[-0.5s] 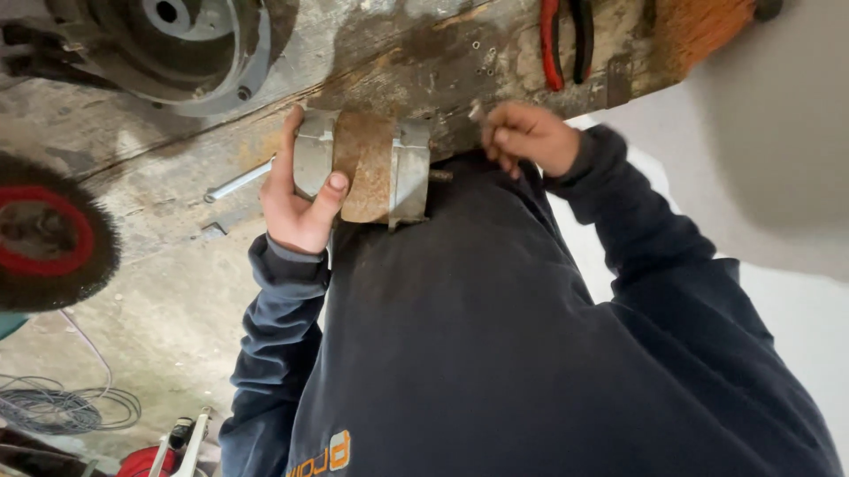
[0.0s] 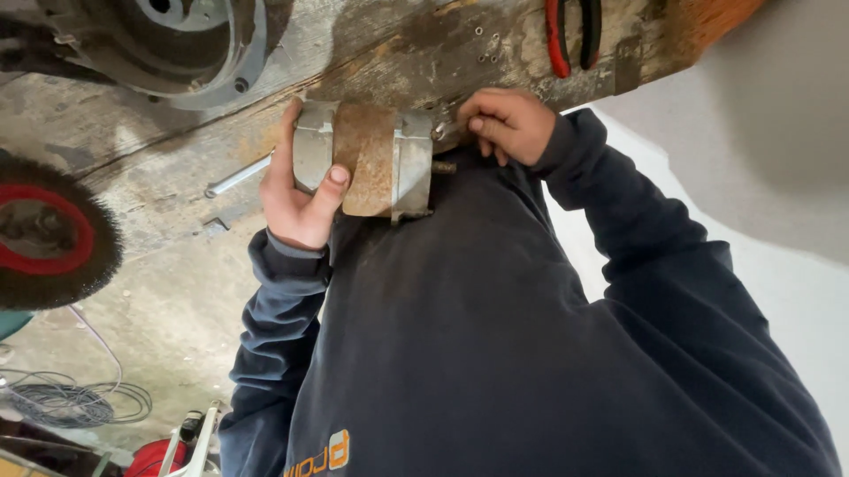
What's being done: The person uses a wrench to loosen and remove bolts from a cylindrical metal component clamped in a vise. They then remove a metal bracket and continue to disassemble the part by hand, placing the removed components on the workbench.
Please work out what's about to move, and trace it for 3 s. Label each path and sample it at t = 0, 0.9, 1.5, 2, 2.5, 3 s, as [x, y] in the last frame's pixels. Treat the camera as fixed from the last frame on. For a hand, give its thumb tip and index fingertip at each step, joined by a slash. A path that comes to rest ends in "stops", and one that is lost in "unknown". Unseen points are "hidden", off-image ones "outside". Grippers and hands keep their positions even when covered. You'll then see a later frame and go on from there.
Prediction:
small silver combination wrench: [462, 129] [443, 107] [468, 159] [531, 164] [521, 172] [510, 173]
left hand: [342, 170]/[292, 103] [347, 172]/[296, 107] [348, 168]/[296, 103] [343, 169]/[289, 101] [344, 174]/[295, 109] [353, 181]/[303, 117]
right hand: [474, 122]/[463, 127] [453, 72]/[445, 65] [494, 200]/[468, 197] [550, 106]/[526, 128] [521, 172]/[512, 135] [515, 187]/[497, 164]

